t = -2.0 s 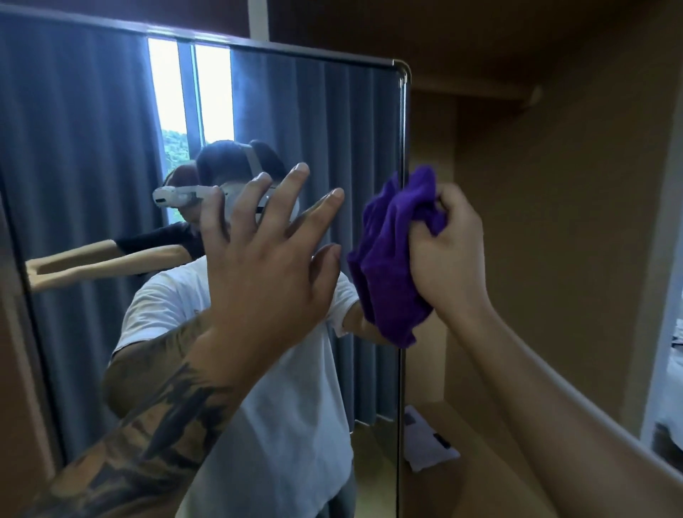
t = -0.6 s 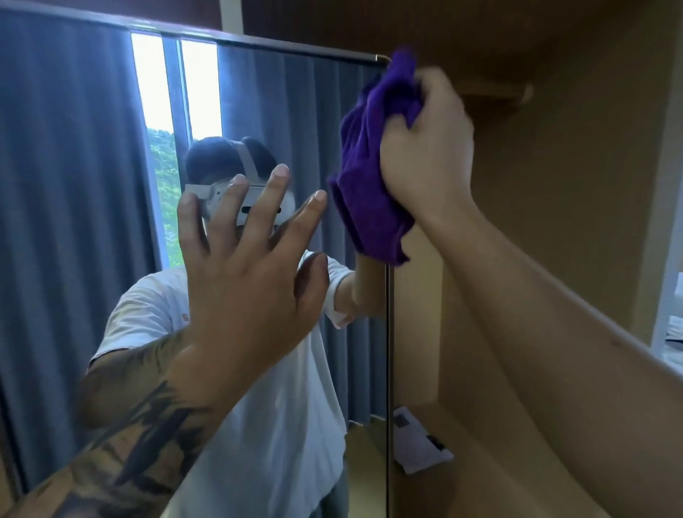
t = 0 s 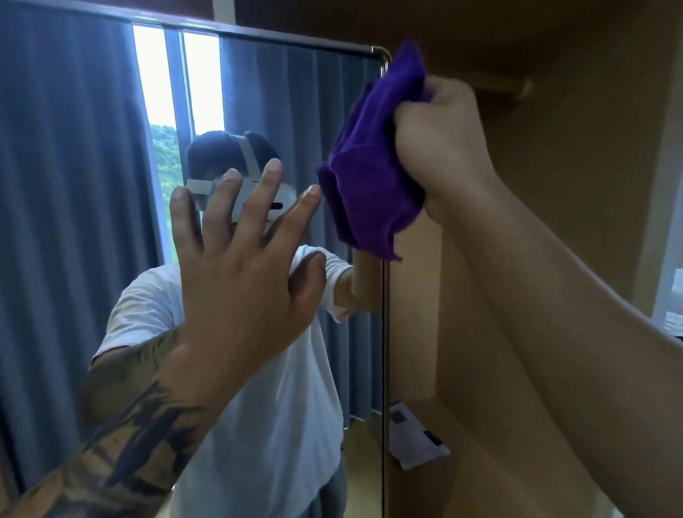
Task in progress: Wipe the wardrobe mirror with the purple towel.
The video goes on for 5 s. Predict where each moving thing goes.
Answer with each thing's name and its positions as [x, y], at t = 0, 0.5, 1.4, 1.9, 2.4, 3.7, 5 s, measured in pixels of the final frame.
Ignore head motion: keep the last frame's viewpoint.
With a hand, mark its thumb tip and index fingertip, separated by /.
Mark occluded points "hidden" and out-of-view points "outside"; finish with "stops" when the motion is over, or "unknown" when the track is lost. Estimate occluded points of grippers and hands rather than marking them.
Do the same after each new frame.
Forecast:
purple towel: [374, 160] [373, 141] [369, 155] [360, 137] [372, 89] [365, 142] [372, 153]
left hand: [309, 244]/[296, 188] [308, 245]/[296, 186] [313, 248]/[297, 188] [280, 164]/[262, 106] [286, 183]/[268, 132] stops
right hand: [395, 112]/[379, 110] [391, 96]/[376, 95] [382, 86]/[369, 93] [328, 26]/[329, 36] outside [331, 14]/[339, 21] [377, 49]/[358, 72]

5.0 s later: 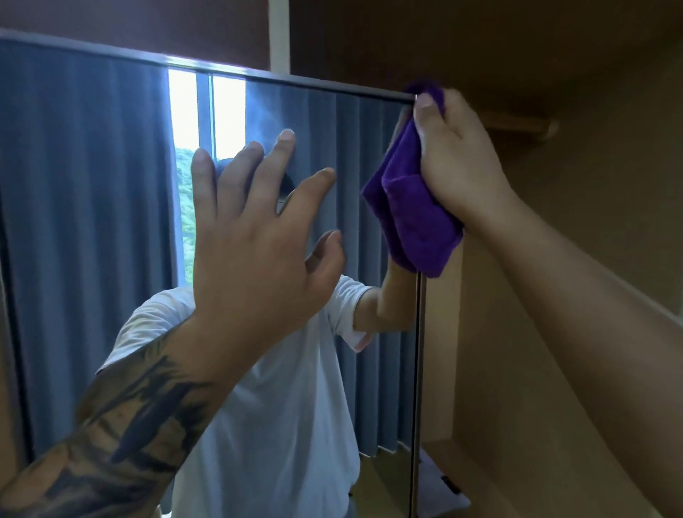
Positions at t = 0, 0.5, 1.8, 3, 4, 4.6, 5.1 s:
purple towel: [411, 192] [406, 183] [351, 135] [393, 168] [381, 176] [355, 214] [190, 134]
metal-framed wardrobe mirror: [213, 320] [213, 320] [213, 320] [213, 320] [213, 320] [213, 320] [216, 334]
left hand: [328, 225]/[310, 171] [327, 223]/[312, 171] [310, 233]/[302, 181] [253, 207]/[206, 121] [246, 208]/[206, 129] [170, 235]/[140, 158] [93, 279]/outside
right hand: [423, 97]/[401, 116] [374, 74]/[377, 81] [283, 64]/[288, 56] [362, 51]/[367, 65] [383, 57]/[388, 67] [335, 256]/[320, 172] [122, 143]/[111, 46]

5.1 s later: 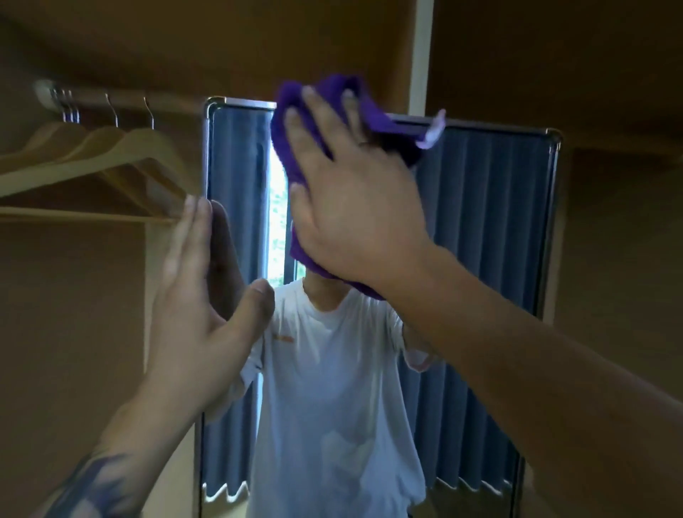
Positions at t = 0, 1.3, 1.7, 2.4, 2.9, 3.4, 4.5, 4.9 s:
purple towel: [341, 171] [322, 179] [396, 230] [230, 231] [500, 255] [246, 303] [353, 251] [410, 257]
metal-framed wardrobe mirror: [371, 342] [393, 396] [395, 404] [371, 399] [367, 403] [362, 398] [369, 394] [359, 384]
left hand: [260, 284]/[203, 203] [194, 288]/[183, 245] [193, 296]/[178, 252] [198, 311]/[196, 269] [193, 313]/[194, 272] [187, 322]/[198, 281] [198, 326]/[185, 280] [199, 331]/[177, 282]
right hand: [295, 180]/[294, 106] [267, 219]/[265, 133] [366, 250]/[357, 172] [191, 301]/[193, 217] [498, 247]/[536, 206] [272, 360]/[218, 309] [384, 299]/[331, 252] [439, 302]/[390, 256]

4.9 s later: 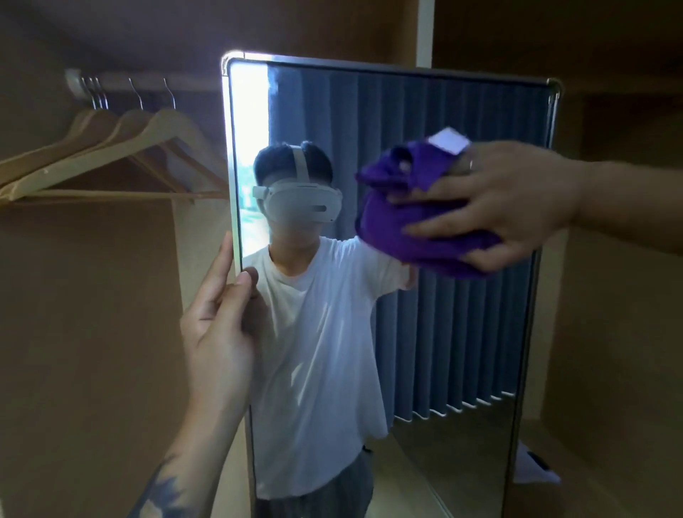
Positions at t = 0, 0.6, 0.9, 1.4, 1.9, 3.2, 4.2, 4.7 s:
purple towel: [422, 208] [510, 167] [432, 193] [300, 133] [270, 122] [319, 285] [486, 317] [322, 335]
metal-framed wardrobe mirror: [384, 310] [383, 308] [391, 307] [392, 313] [394, 311] [386, 321] [384, 331] [384, 331]
left hand: [251, 278]/[228, 240] [257, 285]/[221, 239] [256, 288]/[223, 241] [257, 301]/[227, 240] [265, 308]/[233, 241] [250, 346]/[236, 255] [254, 380]/[231, 316] [240, 380]/[236, 322]
right hand: [448, 246]/[404, 209] [479, 207]/[485, 159] [440, 234]/[415, 184] [298, 186]/[272, 126] [277, 193]/[252, 132] [283, 335]/[281, 276] [446, 322]/[469, 289] [306, 381]/[303, 333]

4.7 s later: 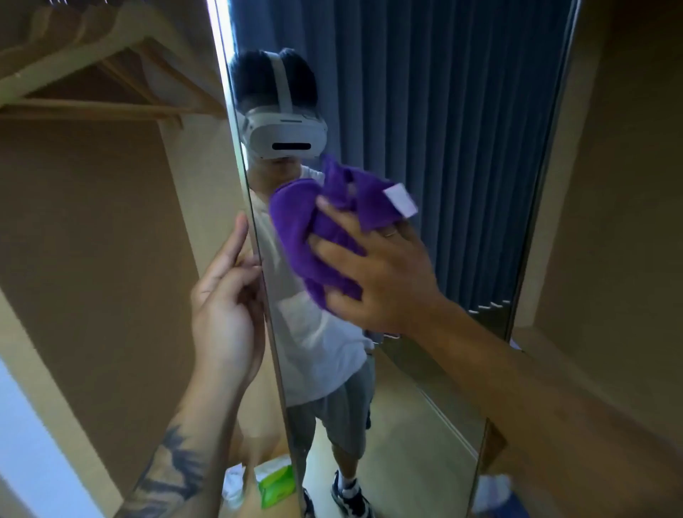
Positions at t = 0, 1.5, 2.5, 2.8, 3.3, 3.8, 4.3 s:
purple towel: [333, 230] [307, 243] [352, 240] [392, 173] [433, 264] [433, 288] [413, 300]
metal-framed wardrobe mirror: [393, 224] [398, 226] [394, 227] [396, 225] [394, 231] [395, 237] [394, 257]
left hand: [258, 275]/[249, 221] [253, 265]/[252, 221] [261, 259]/[247, 216] [261, 260]/[250, 219] [262, 259]/[251, 218] [270, 269]/[243, 227] [280, 317]/[258, 282]
right hand: [321, 271]/[314, 229] [329, 283]/[297, 244] [375, 308]/[342, 280] [380, 251]/[361, 209] [446, 318]/[419, 294] [427, 326]/[419, 294] [367, 322]/[376, 295]

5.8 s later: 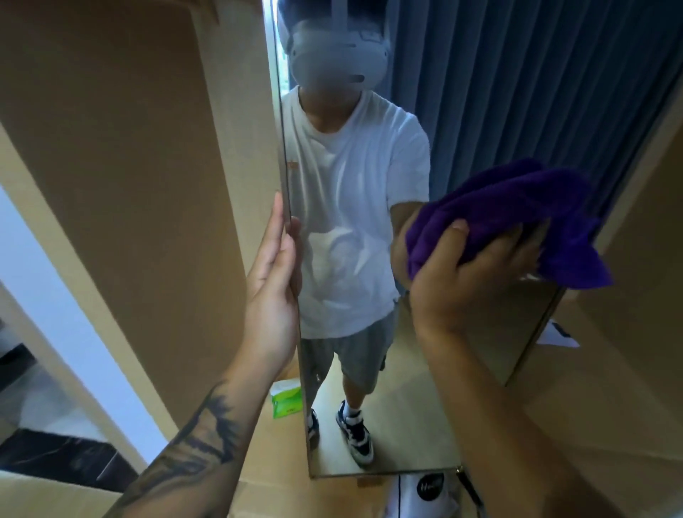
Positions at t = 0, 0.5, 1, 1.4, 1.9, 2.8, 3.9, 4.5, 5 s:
purple towel: [502, 222] [480, 207] [354, 190] [567, 190] [355, 257] [549, 194] [451, 296] [464, 253] [383, 200]
left hand: [294, 237]/[285, 196] [276, 234]/[287, 198] [286, 237]/[300, 206] [303, 240]/[277, 199] [301, 240]/[282, 200] [297, 240]/[278, 202] [305, 246]/[269, 213] [295, 240]/[275, 198] [300, 239]/[283, 198]
right hand: [455, 220]/[499, 204] [445, 238]/[457, 195] [307, 243]/[315, 196] [508, 215]/[541, 171] [363, 313]/[342, 276] [501, 244]/[505, 205] [471, 333]/[441, 305] [469, 288]/[451, 248] [408, 239]/[378, 196]

